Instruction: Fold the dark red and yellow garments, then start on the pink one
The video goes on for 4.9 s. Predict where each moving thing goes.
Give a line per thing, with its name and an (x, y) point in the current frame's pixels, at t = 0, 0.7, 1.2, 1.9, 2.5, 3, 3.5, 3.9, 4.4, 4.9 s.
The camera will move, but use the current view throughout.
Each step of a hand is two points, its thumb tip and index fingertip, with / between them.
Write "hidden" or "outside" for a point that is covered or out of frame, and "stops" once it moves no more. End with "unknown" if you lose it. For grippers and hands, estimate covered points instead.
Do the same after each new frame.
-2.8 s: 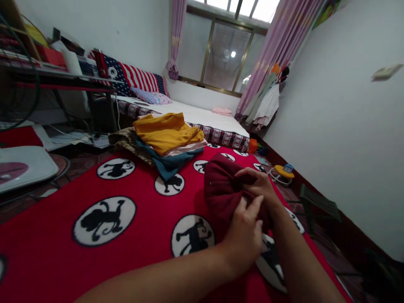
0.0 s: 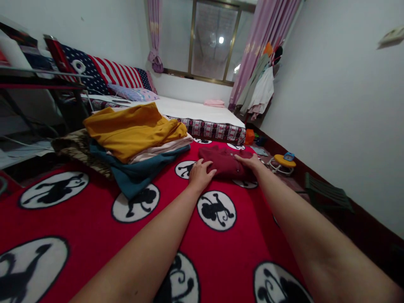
dark red zippered garment: (225, 162) (230, 154) (237, 157) (239, 164) stops
yellow long-sleeved top: (133, 130) (133, 130) (133, 130) (133, 130) (133, 130) (144, 129) (212, 285) (200, 251) (197, 244) (196, 238)
left hand: (215, 170)/(212, 162) (214, 166)/(215, 158) (209, 169)/(211, 161) (222, 178)/(221, 170) (182, 168)/(184, 168) (136, 138)/(127, 129) outside/(172, 281) (166, 212)/(159, 188) (125, 189)/(121, 181) (112, 180)/(95, 169)

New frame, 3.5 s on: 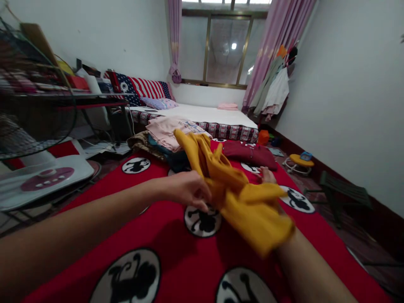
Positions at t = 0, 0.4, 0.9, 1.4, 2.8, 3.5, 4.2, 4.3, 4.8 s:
yellow long-sleeved top: (230, 189) (221, 202) (220, 194) (219, 195) (224, 199) (223, 177) (218, 177) (218, 177) (222, 177)
left hand: (210, 197)/(212, 192) (199, 179)/(194, 166) (177, 163)/(173, 160) (169, 159)/(158, 153) (201, 153)/(199, 145) (213, 186)/(224, 174) unknown

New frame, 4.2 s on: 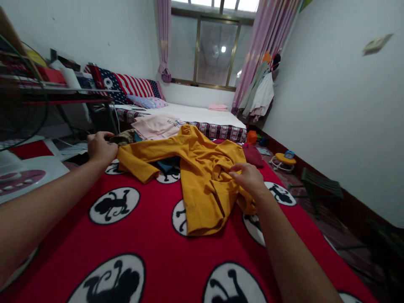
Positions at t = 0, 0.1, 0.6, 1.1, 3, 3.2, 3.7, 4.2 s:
yellow long-sleeved top: (207, 175) (207, 175) (211, 175) (193, 174) (207, 213) (205, 213) (210, 206) (213, 210)
right hand: (231, 172)/(230, 170) (231, 177)/(226, 172) (234, 197)/(223, 176) (254, 190)/(249, 181) unknown

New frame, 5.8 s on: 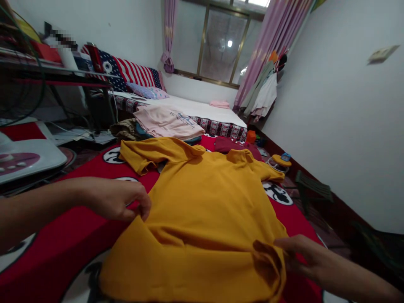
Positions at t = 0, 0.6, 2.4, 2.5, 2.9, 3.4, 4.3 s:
yellow long-sleeved top: (208, 212) (205, 204) hidden (203, 214) (210, 214) (211, 217) (222, 216)
left hand: (131, 212)/(142, 218) (209, 165)/(205, 157) unknown
right hand: (286, 260)/(272, 251) (219, 171)/(220, 163) (201, 173)/(200, 178) (203, 171)/(201, 176) (240, 162)/(236, 162) (212, 175)/(206, 173) (231, 164)/(226, 158)

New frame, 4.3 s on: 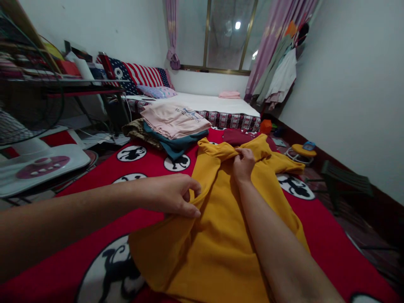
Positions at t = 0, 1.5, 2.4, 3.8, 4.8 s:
yellow long-sleeved top: (229, 210) (238, 198) (235, 193) (243, 198) (240, 205)
left hand: (199, 216)/(196, 205) (220, 176)/(212, 163) (220, 175)/(211, 162) (214, 171)/(211, 161) unknown
right hand: (239, 156)/(233, 150) (234, 150)/(235, 148) (215, 155)/(214, 155) (183, 273)/(185, 251) (263, 145)/(266, 143)

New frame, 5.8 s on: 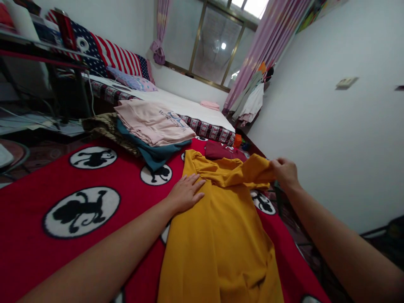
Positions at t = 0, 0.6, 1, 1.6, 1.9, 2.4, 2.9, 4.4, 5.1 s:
yellow long-sleeved top: (218, 223) (217, 223) (217, 225) (218, 228) (213, 225) (212, 222) (213, 223) (218, 228) (221, 211)
left hand: (204, 194)/(205, 181) (203, 194)/(204, 182) (203, 194)/(205, 183) (187, 167)/(190, 167) (200, 179)/(199, 183) (210, 202)/(206, 198) (214, 199)/(211, 199) (198, 177)/(199, 175) (202, 175)/(203, 161)
right hand: (272, 165)/(270, 168) (250, 216)/(244, 201) (288, 178)/(292, 176) (226, 194)/(219, 186) (224, 177)/(223, 173) (214, 165)/(216, 167) (221, 175)/(225, 174) (253, 265)/(255, 274) (201, 252)/(187, 239)

